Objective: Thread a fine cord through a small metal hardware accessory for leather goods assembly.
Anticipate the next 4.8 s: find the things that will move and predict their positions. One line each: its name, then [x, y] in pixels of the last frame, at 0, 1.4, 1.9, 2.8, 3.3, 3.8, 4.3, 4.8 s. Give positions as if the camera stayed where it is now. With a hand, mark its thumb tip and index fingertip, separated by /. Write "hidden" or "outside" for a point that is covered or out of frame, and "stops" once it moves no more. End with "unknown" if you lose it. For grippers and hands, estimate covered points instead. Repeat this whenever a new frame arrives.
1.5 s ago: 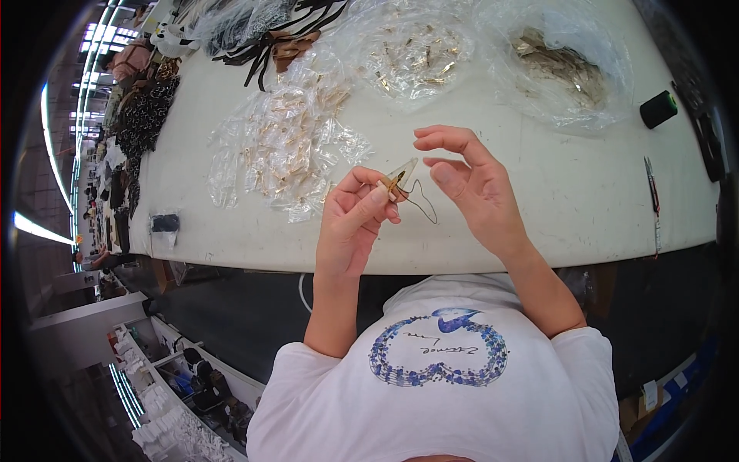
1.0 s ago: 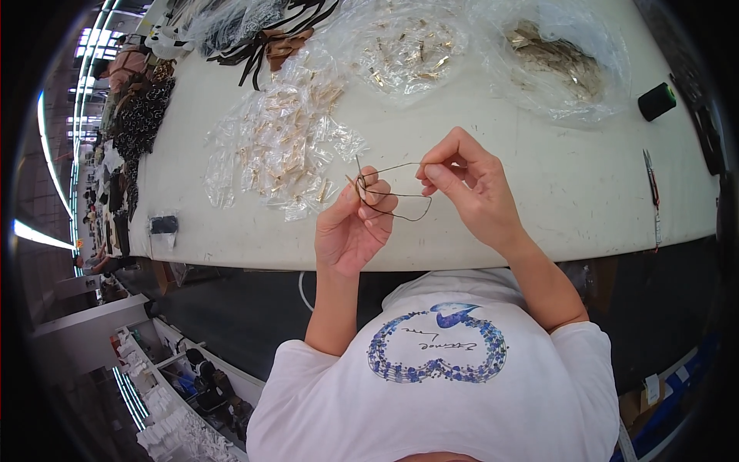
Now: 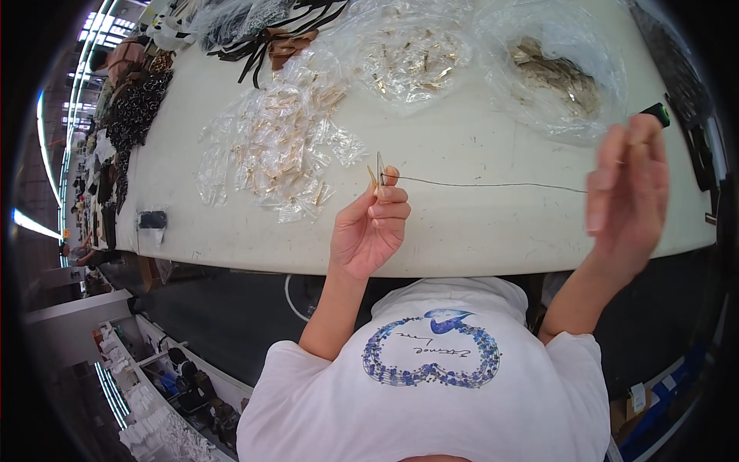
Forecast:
gold metal hardware with leather tab: [379, 179] [470, 157] [436, 172] [421, 172] [418, 167] [415, 164] [420, 171] [416, 174]
black thread with needle: [485, 185] [475, 200] [451, 182] [421, 185] [443, 183] [431, 165] [439, 167] [449, 170]
left hand: [364, 187]/[382, 170] [275, 431]/[379, 458] [431, 183]/[429, 171] [420, 169]/[420, 162] [416, 173]/[413, 169] [410, 175]/[409, 163] [414, 180]/[413, 167] [416, 181]/[414, 173]
right hand: [625, 147]/[613, 133] [483, 155]/[485, 159] [455, 174]/[451, 164] [436, 205]/[430, 204] [472, 181]/[456, 167] [433, 193]/[434, 178] [431, 192]/[442, 183] [429, 199]/[445, 195]

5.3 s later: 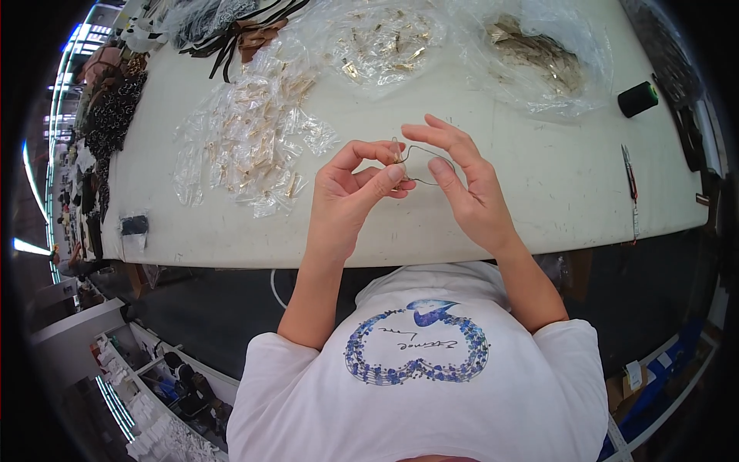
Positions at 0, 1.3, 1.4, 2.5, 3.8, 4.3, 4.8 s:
gold metal hardware with leather tab: [396, 156] [396, 174] [396, 174] [380, 143] [374, 146] [406, 162] [430, 190]
black thread with needle: [423, 152] [407, 156] [408, 160] [406, 168] [416, 173] [450, 197] [439, 198]
left hand: [399, 170]/[396, 160] [406, 169]/[402, 162] [405, 169]/[402, 162] [373, 146]/[377, 146] [369, 147]/[369, 147] [405, 164]/[402, 163] [423, 185]/[419, 188]
right hand: [421, 170]/[417, 141] [423, 162]/[410, 164] [424, 167]/[411, 168] [425, 163]/[411, 167] [435, 158]/[426, 161] [468, 155]/[466, 144] [426, 176]/[430, 171]

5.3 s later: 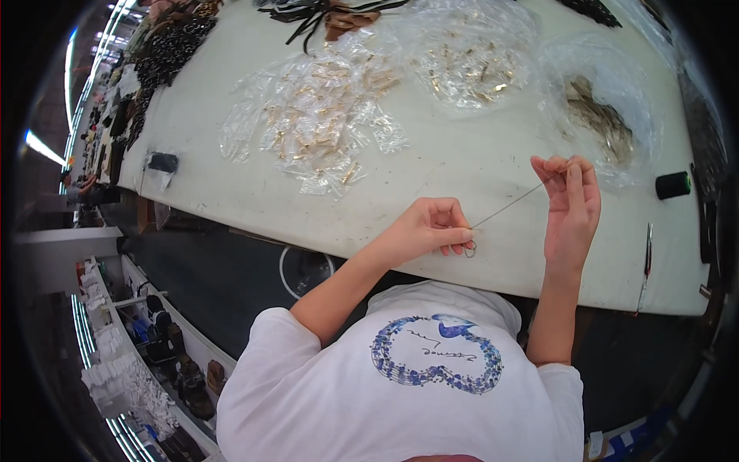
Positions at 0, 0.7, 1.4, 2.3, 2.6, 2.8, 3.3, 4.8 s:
gold metal hardware with leather tab: [468, 233] [456, 249] [460, 225] [479, 214] [473, 217] [472, 219] [477, 212] [474, 174]
black thread with needle: [506, 208] [545, 243] [500, 204] [497, 202] [498, 204] [498, 203] [499, 195] [519, 190]
left hand: [471, 237]/[462, 237] [462, 251]/[451, 252] [463, 226]/[457, 225] [478, 214]/[477, 214] [476, 219]/[475, 219] [474, 220]/[474, 220] [473, 215]/[472, 215] [461, 179]/[473, 168]
right hand: [574, 165]/[566, 163] [662, 215]/[657, 232] [514, 204]/[501, 224] [548, 158]/[536, 182] [546, 159]/[530, 180] [547, 157]/[532, 177] [554, 153]/[541, 176] [651, 236]/[647, 222]

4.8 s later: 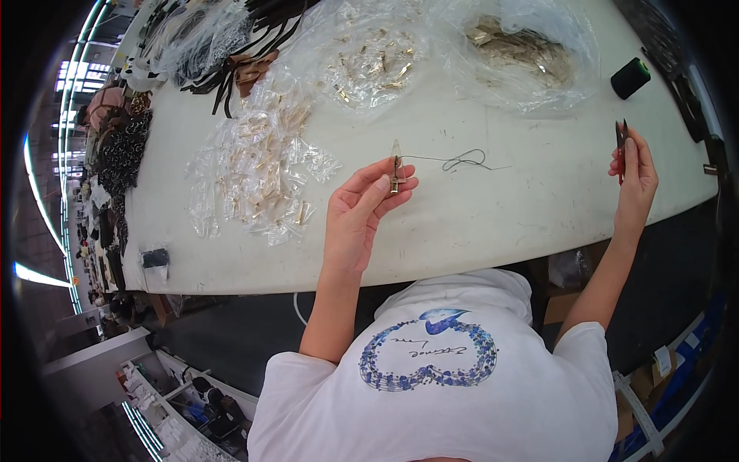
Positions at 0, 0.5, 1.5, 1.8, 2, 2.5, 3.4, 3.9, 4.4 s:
gold metal hardware with leather tab: [396, 171] [405, 184] [415, 192] [417, 192] [411, 189] [400, 186] [391, 162] [396, 173] [387, 173]
black thread with needle: [462, 159] [451, 161] [450, 160] [450, 160] [446, 173] stops
red thread snips: [621, 148] [435, 190] [426, 185] [428, 182] [506, 142] [599, 155] stops
small clear plastic bag: hidden hidden hidden hidden hidden hidden [317, 162] [362, 171] [377, 175]
left hand: [383, 182]/[394, 165] [394, 192]/[402, 172] [407, 197]/[414, 181] [408, 196]/[416, 182] [404, 195]/[408, 183] [386, 191]/[383, 186] [320, 175]/[319, 168] [353, 179]/[353, 168] [374, 181]/[378, 169]
right hand: [621, 140]/[611, 127] [439, 199]/[435, 193] [441, 189]/[432, 203] [446, 188]/[435, 202] [512, 156]/[494, 164] [417, 206]/[423, 191] [415, 161]/[415, 151] [427, 176]/[424, 161] [420, 175]/[414, 170]

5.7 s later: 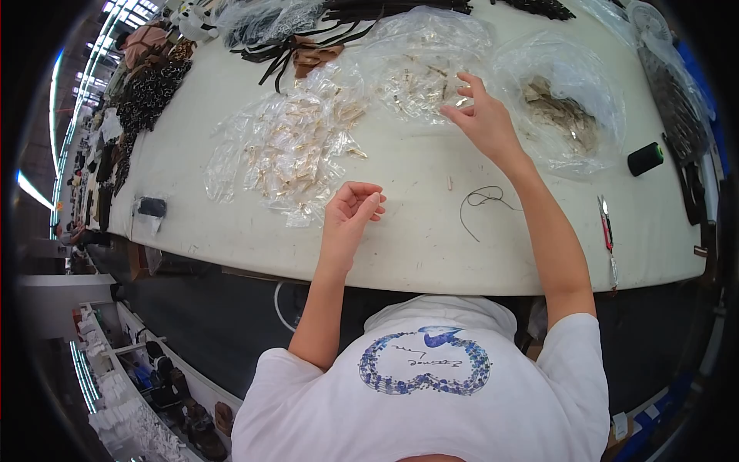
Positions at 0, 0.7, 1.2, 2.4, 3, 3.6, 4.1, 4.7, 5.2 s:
small clear plastic bag: hidden [379, 143] [422, 203] [446, 195] [444, 210] [448, 205] [442, 206] [423, 194] [423, 198]
gold metal hardware bar: hidden [379, 142] [419, 201] [449, 190] [448, 206] [446, 195] [426, 188] [412, 195] [415, 200]
left hand: [373, 195]/[374, 190] [367, 143]/[370, 141] [414, 202]/[409, 206] [433, 217]/[434, 205] [437, 220]/[436, 217] [446, 229]/[445, 222] [405, 200]/[417, 190] [400, 200]/[400, 199] [411, 206]/[411, 199]
right hand: [452, 105]/[457, 89] [455, 167]/[448, 162] [443, 214]/[442, 210] [439, 210]/[441, 211] [447, 220]/[452, 221] [451, 204]/[448, 197] [438, 207]/[426, 199] [437, 199]/[426, 196] [434, 208]/[430, 195]

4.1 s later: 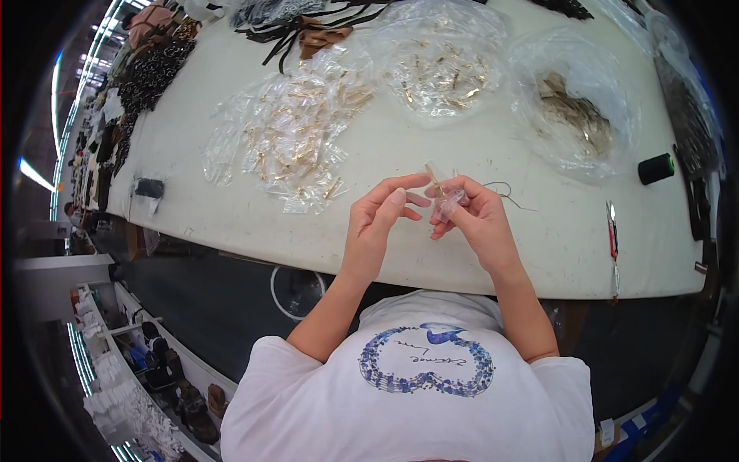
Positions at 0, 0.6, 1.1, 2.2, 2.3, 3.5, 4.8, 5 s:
small clear plastic bag: [450, 202] [432, 188] [431, 192] [386, 149] stops
gold metal hardware bar: [435, 181] [420, 189] [422, 193] [464, 197] [462, 198] [419, 188] [421, 194] [428, 187]
tiny gold metal clip: [458, 177] [458, 177] [458, 177] [458, 177] [458, 177] [459, 176] [428, 185] [425, 194]
left hand: [412, 193]/[425, 184] [407, 192]/[407, 191] [418, 199]/[419, 192] [442, 209]/[443, 183] [448, 210]/[450, 186] [416, 205]/[418, 204] [416, 208]/[413, 207] [422, 203]/[421, 203]
right hand: [446, 203]/[434, 193] [446, 194]/[435, 190] [442, 203]/[439, 189] [474, 205]/[477, 206] [470, 207]/[473, 207] [463, 183]/[466, 184] [436, 188]/[435, 185] [438, 194]/[434, 188]

